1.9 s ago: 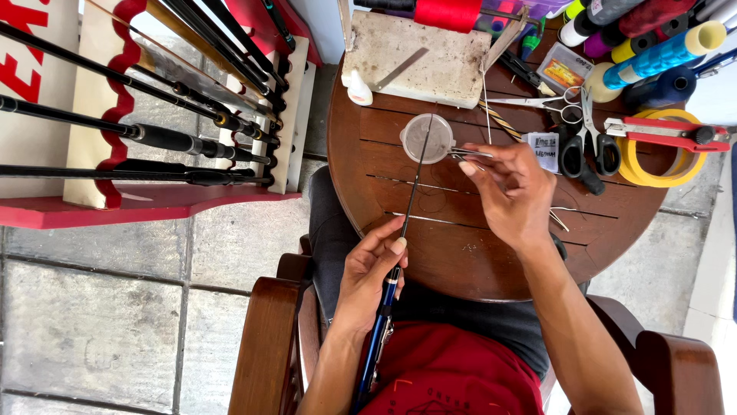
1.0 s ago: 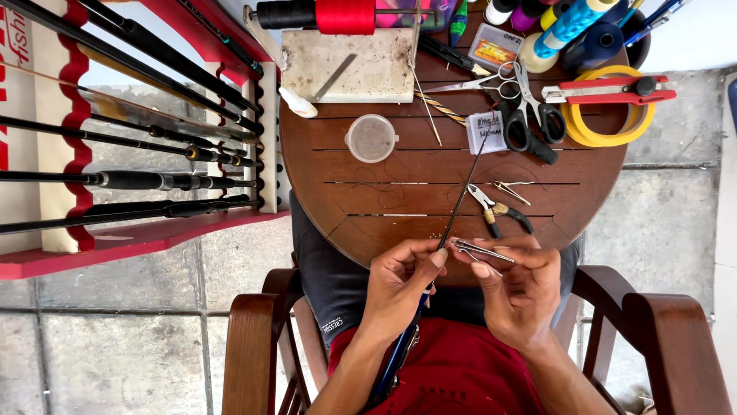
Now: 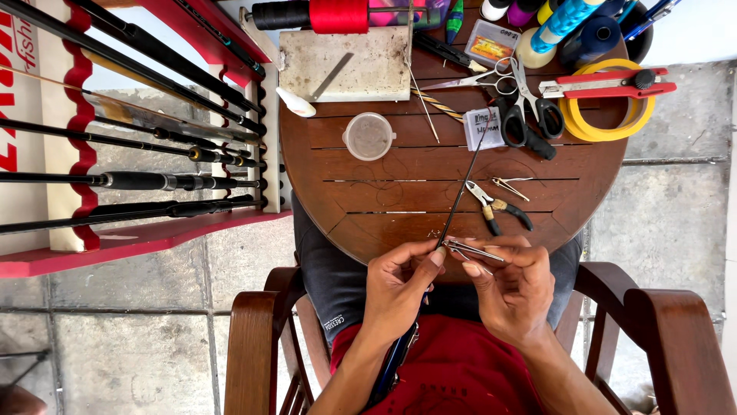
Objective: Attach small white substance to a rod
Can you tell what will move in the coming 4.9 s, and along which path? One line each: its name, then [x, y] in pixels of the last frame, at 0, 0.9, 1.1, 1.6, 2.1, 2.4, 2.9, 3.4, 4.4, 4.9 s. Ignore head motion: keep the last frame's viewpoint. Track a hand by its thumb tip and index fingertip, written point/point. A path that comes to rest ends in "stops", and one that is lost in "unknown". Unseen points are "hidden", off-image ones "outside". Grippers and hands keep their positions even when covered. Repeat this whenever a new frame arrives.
silver nail clipper: [473, 250] [470, 251] [470, 251] [470, 251] [473, 251] [472, 251] [472, 252] [484, 251] [496, 256] [463, 268]
left hand: [442, 255]/[444, 246] [437, 253]/[444, 249] [437, 252]/[444, 249] [438, 252]/[445, 249] [437, 252]/[446, 250] [438, 251]/[446, 248] [439, 252]/[448, 249] [438, 252]/[447, 247] [433, 250]/[445, 239] [408, 236]/[433, 224]
right hand: [471, 266]/[494, 255] [467, 268]/[489, 254] [467, 268]/[489, 254] [466, 269]/[488, 254] [467, 272]/[489, 252] [467, 268]/[490, 255] [467, 269]/[490, 257] [478, 273]/[506, 256] [498, 260]/[501, 237] [425, 249]/[417, 260]

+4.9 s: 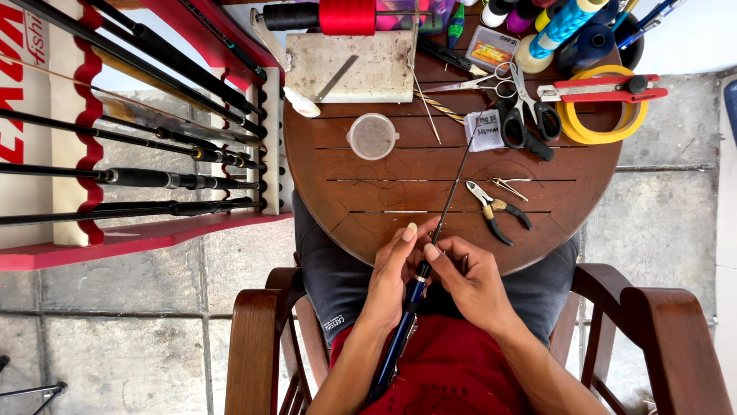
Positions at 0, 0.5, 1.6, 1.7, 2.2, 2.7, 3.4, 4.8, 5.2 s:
blue and black telescopic fishing rod: [427, 258] [426, 262] [431, 257] [431, 257] [428, 260] [416, 259] [407, 258] stops
silver nail clipper: [464, 264] [477, 230] [493, 195] [492, 201] [474, 253] [488, 237] [464, 238] stops
left hand: [411, 232]/[435, 222] [405, 253]/[426, 260] [420, 278]/[431, 280] [420, 279]/[434, 270] [426, 270]/[433, 253] [415, 262]/[425, 251] [407, 259]/[417, 247] stops
right hand: [427, 245]/[420, 256] [442, 213]/[437, 226] [457, 177]/[453, 194] [454, 184]/[450, 201] [433, 241]/[435, 260] [481, 240]/[478, 228] [457, 250]/[478, 237] [453, 248]/[473, 243] [454, 247]/[473, 245]

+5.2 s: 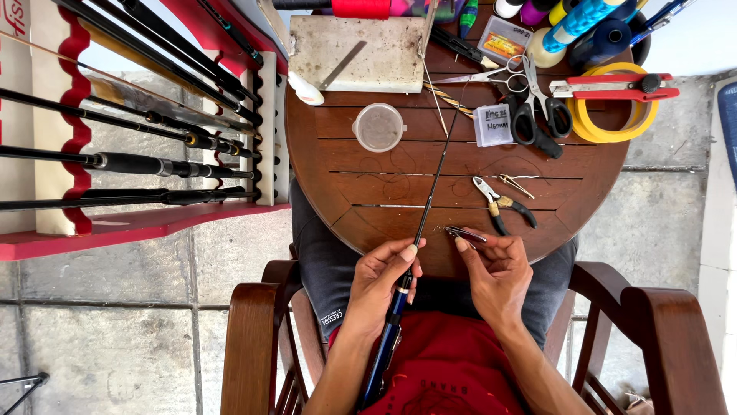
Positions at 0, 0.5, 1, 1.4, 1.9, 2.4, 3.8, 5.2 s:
blue and black telescopic fishing rod: [413, 254] [411, 253] [382, 244] [359, 240] [355, 237] [356, 237] [440, 248] [441, 246]
silver nail clipper: [465, 234] [467, 236] [459, 178] [413, 136] [401, 132] [402, 133] [479, 255] [474, 256]
left hand: [413, 252]/[423, 240] [411, 253]/[420, 241] [380, 249]/[390, 235] [357, 243]/[367, 229] [353, 242]/[364, 229] [354, 243]/[365, 229] [440, 259]/[443, 251] [440, 257]/[445, 257]
right hand: [461, 243]/[481, 241] [465, 244]/[483, 242] [456, 187]/[481, 180] [413, 145]/[430, 131] [401, 142]/[415, 130] [403, 142]/[417, 130] [480, 275]/[510, 263] [474, 274]/[497, 257]

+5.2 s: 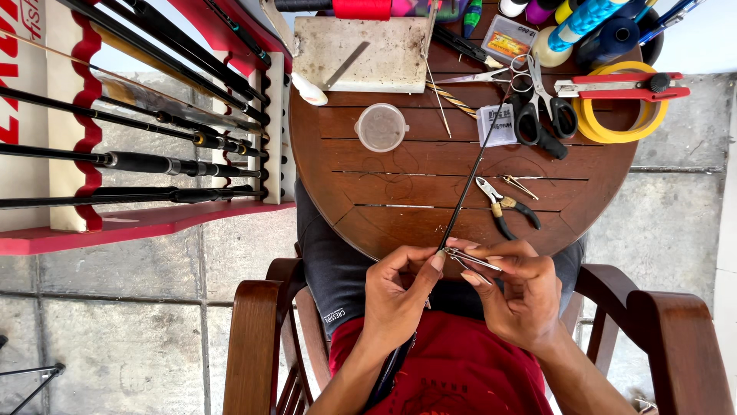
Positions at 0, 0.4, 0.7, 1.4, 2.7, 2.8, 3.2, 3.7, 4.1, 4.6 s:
silver nail clipper: [472, 258] [472, 259] [473, 261] [481, 262] [475, 261] [475, 261] [483, 261] [489, 266] [488, 266] [475, 277]
left hand: [439, 258]/[444, 258] [440, 259]/[445, 259] [440, 259]/[445, 259] [440, 261]/[443, 261] [441, 259]/[446, 260] [440, 259]/[446, 260] [439, 258]/[445, 260] [440, 256]/[444, 260] [440, 256]/[445, 257] [409, 237]/[436, 234]
right hand: [472, 277]/[495, 260] [473, 277]/[496, 262] [472, 282]/[501, 269] [480, 286]/[512, 271] [473, 281]/[500, 265] [473, 281]/[502, 267] [479, 284]/[513, 269] [484, 289]/[520, 276] [481, 291]/[516, 275] [446, 263]/[438, 267]

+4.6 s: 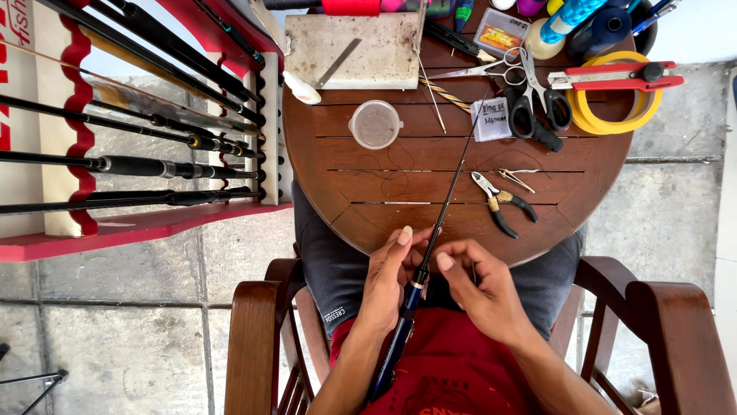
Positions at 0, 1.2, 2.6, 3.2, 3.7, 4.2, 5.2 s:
blue and black telescopic fishing rod: [430, 248] [427, 243] [411, 235] [409, 236] [409, 237] [397, 236] [381, 222]
silver nail clipper: [472, 271] [469, 243] [458, 213] [455, 215] [456, 215] [450, 200] [424, 151]
left hand: [405, 232]/[433, 229] [423, 258]/[428, 245] [410, 249]/[414, 237] [408, 248]/[414, 235] [408, 248]/[413, 234] [396, 246]/[402, 232] [377, 245]/[383, 231]
right hand: [443, 258]/[435, 261] [439, 226]/[432, 233] [460, 224]/[470, 203] [456, 225]/[469, 210] [457, 223]/[469, 211] [449, 209]/[466, 196] [425, 158]/[441, 144]

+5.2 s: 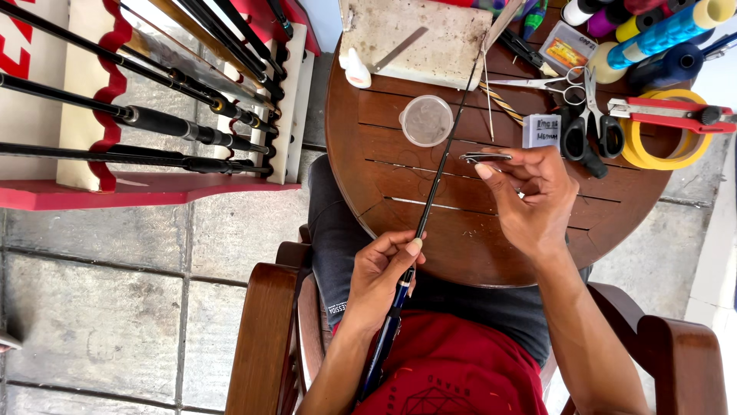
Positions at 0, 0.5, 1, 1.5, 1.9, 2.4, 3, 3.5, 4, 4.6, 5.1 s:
blue and black telescopic fishing rod: [423, 224] [415, 218] [415, 215] [415, 215] [423, 224] [471, 243] [489, 248] stops
silver nail clipper: [486, 158] [460, 130] [459, 128] [458, 129] [491, 147] [531, 262] [539, 269] [528, 272] [525, 271] [521, 271] [516, 271]
left hand: [417, 246]/[422, 233] [411, 246]/[416, 232] [408, 245]/[413, 231] [409, 244]/[414, 230] [417, 243]/[424, 237] [462, 263]/[470, 252] [478, 266]/[488, 258] [482, 270]/[491, 265] [485, 269]/[494, 260] stops
right hand: [486, 166]/[506, 154] [462, 138]/[477, 124] [460, 135]/[473, 123] [460, 136]/[473, 123] [490, 160]/[510, 148] [528, 281]/[562, 273] [535, 288]/[572, 281] [524, 291]/[561, 285] [519, 288]/[554, 280] [517, 287]/[547, 278] [511, 285]/[523, 266]

